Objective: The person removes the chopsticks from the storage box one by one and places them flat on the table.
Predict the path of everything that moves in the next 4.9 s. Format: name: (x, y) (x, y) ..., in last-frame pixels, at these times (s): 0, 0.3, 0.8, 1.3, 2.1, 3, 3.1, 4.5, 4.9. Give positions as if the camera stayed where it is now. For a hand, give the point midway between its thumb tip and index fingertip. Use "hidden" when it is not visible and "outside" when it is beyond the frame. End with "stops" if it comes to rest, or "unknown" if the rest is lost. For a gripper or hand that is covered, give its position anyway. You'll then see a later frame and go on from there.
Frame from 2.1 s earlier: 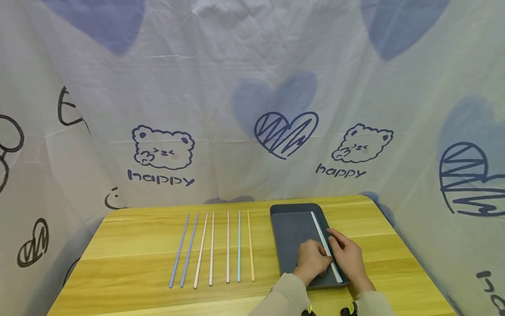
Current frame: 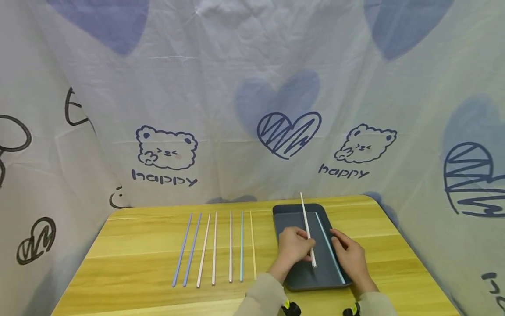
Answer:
white chopstick: (308, 230) (288, 220) (253, 218) (220, 223) (176, 240) (172, 250) stops
left hand: (307, 236) (288, 227) (252, 223) (219, 228) (177, 244) (173, 253) (172, 253) (245, 225) (276, 227)

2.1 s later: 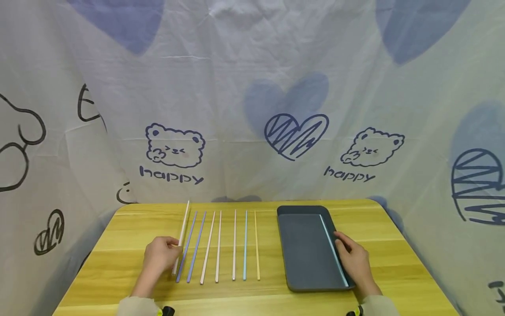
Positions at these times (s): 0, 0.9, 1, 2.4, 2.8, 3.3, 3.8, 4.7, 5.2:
white chopstick: (181, 237) (177, 247) stops
left hand: (182, 241) (178, 249) (177, 249) (250, 224) (280, 227) (307, 239) (322, 248) (327, 253) (328, 253)

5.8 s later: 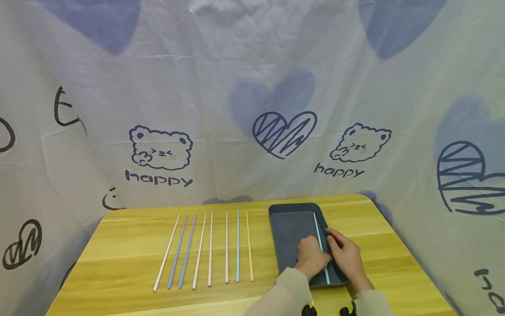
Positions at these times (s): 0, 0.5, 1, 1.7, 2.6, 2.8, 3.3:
light blue chopstick: (321, 248) (314, 242) (295, 228) (271, 224) (199, 232) (188, 235) (167, 245)
left hand: (320, 250) (313, 248) (292, 235) (270, 231) (200, 236) (190, 239) (169, 246)

